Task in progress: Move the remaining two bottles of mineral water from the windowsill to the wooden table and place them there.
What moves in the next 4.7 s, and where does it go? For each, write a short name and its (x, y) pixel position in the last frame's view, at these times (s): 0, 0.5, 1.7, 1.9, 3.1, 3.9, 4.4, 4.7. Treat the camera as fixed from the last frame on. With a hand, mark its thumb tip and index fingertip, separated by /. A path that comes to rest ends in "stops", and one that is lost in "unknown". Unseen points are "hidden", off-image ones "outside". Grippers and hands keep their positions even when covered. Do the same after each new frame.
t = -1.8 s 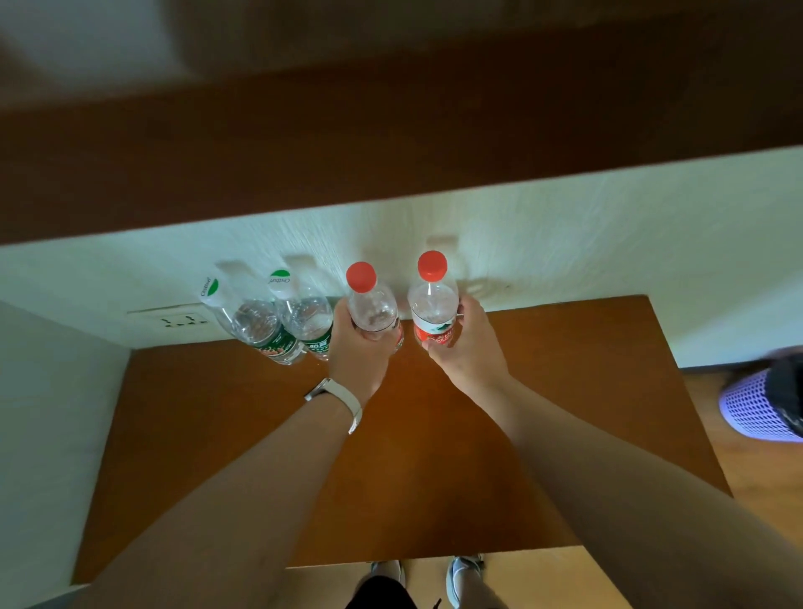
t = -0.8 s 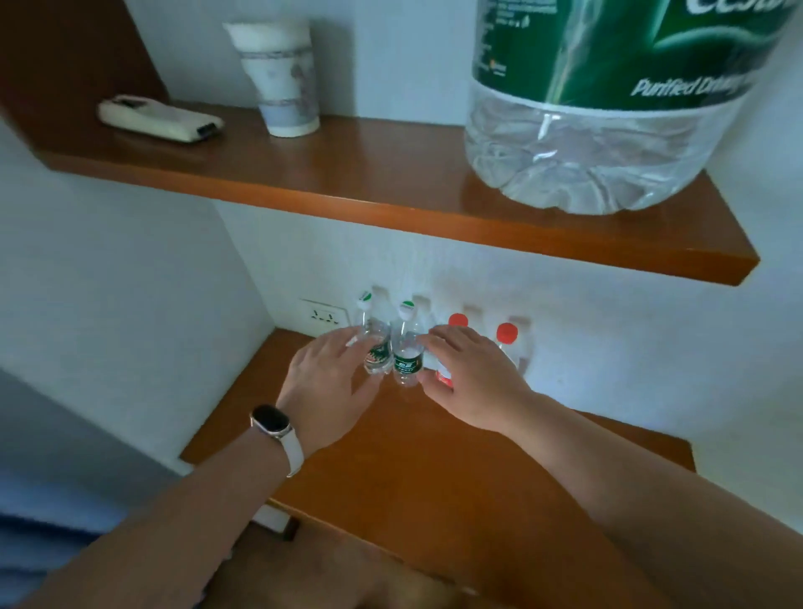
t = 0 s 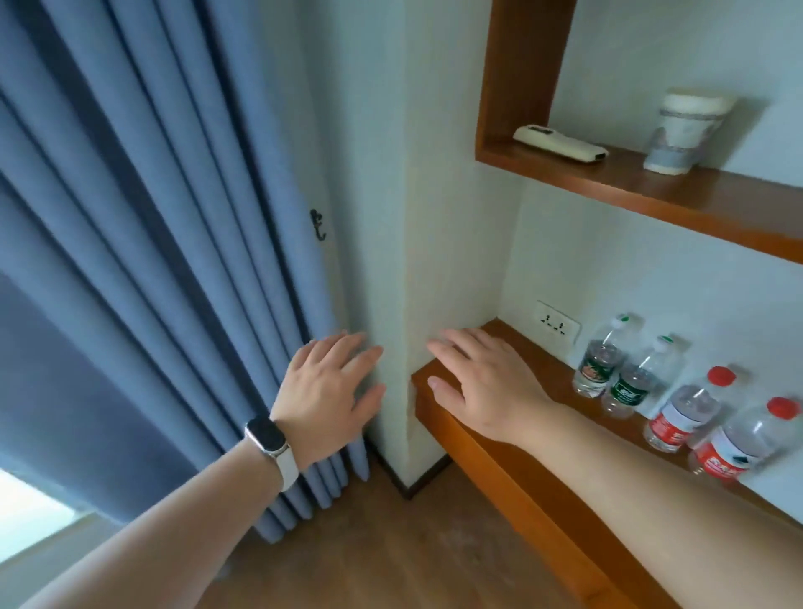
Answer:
left hand: (379, 386)/(373, 359) outside outside outside outside outside outside unknown
right hand: (433, 377)/(432, 345) (89, 472)/(103, 421) outside outside outside outside outside outside

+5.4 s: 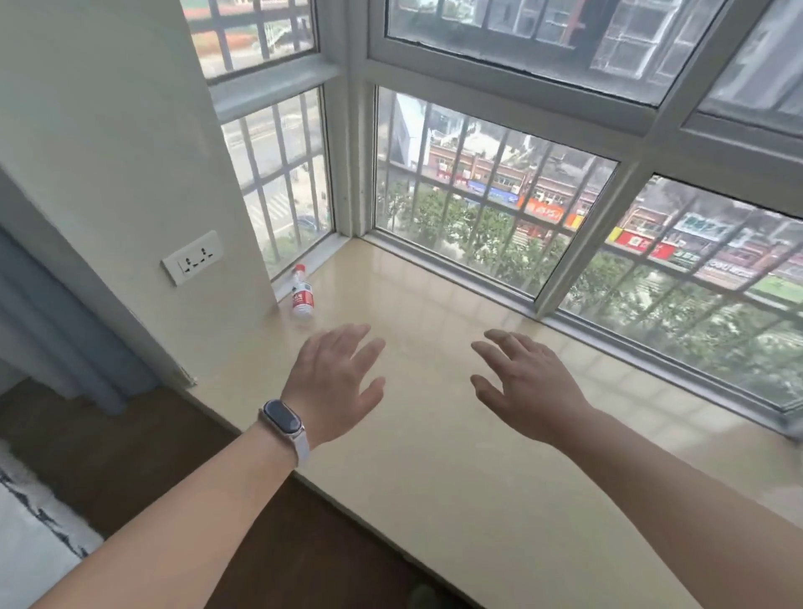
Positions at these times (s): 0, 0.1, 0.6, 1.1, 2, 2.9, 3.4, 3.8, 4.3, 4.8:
red-capped water bottle with red label: (301, 293) (301, 293) (301, 293) (301, 293) (301, 293) (302, 289) (323, 258) (384, 239) (527, 266) outside
clear square bottle with white cap: (527, 368) (527, 368) (527, 368) (527, 368) (431, 345) (370, 313) (376, 290) (436, 271) (608, 350) outside
left hand: (376, 381)/(370, 353) (400, 375)/(394, 349) (470, 356)/(464, 338) (450, 369)/(443, 358) (356, 321)/(350, 312) (315, 297)/(298, 300) (331, 272)/(322, 268) (386, 264)/(376, 249) (517, 310)/(513, 281) outside
right hand: (476, 379)/(479, 352) (500, 375)/(502, 349) (550, 381)/(548, 359) (538, 378)/(517, 354) (431, 357)/(443, 343) (362, 319)/(381, 315) (365, 298)/(388, 293) (422, 271)/(444, 276) (589, 351)/(611, 365) outside

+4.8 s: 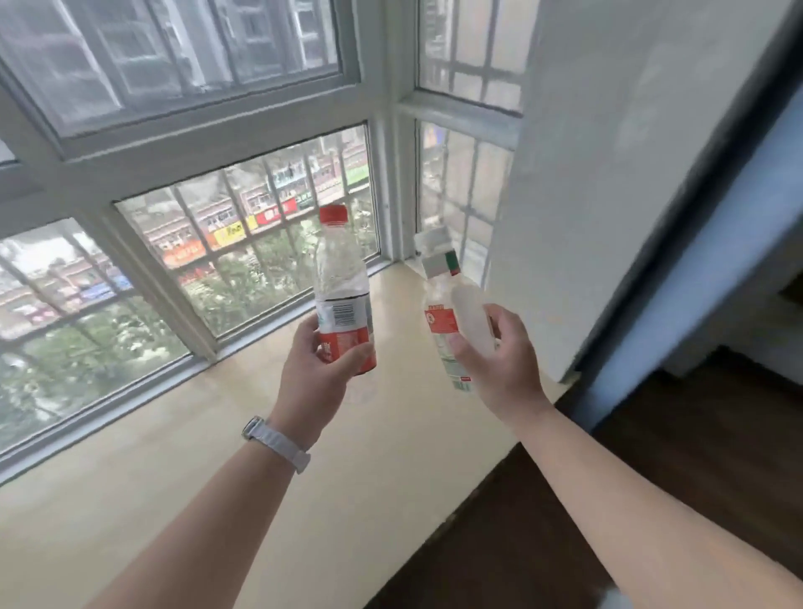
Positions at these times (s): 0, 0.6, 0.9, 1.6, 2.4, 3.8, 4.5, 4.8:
red-capped water bottle with red label: (344, 301) (704, 268) outside outside outside outside outside outside
clear square bottle with white cap: (455, 314) outside outside outside outside outside outside outside
left hand: (371, 348)/(344, 318) (705, 325)/(685, 284) outside/(795, 280) outside outside outside outside outside
right hand: (451, 338)/(470, 313) outside outside outside outside outside outside outside

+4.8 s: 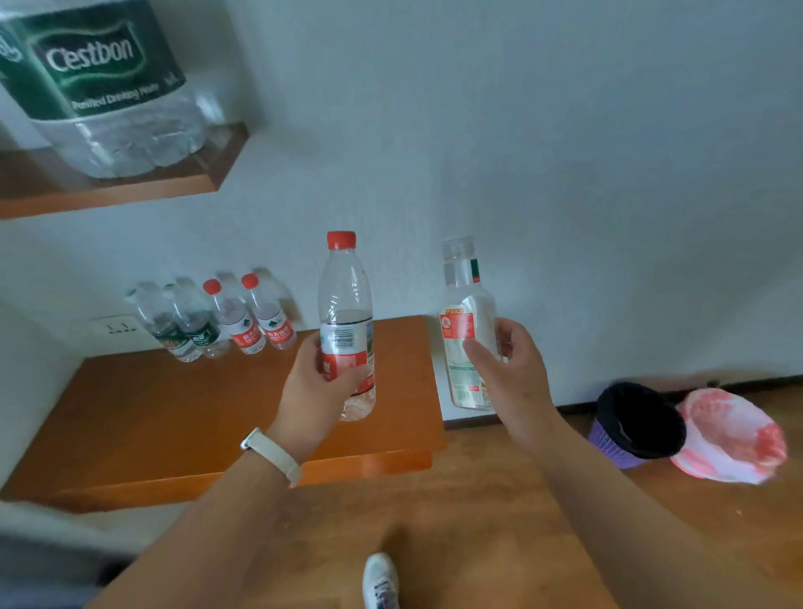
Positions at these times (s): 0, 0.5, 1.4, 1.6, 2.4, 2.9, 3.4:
red-capped water bottle with red label: (346, 328) (309, 318) (311, 308) stops
clear square bottle with white cap: (469, 328) (398, 296) (360, 302) (361, 307) (353, 309) (353, 310) (360, 309)
left hand: (366, 365)/(341, 330) (326, 337)/(302, 319) (328, 326)/(310, 308) (332, 324)/(312, 310) (332, 320)/(306, 307) (333, 322)/(302, 310) (329, 328)/(306, 320)
right hand: (463, 340)/(481, 320) (391, 311)/(405, 291) (357, 320)/(363, 297) (356, 323)/(366, 304) (358, 326)/(363, 309) (361, 328)/(369, 311) (361, 331)/(370, 315)

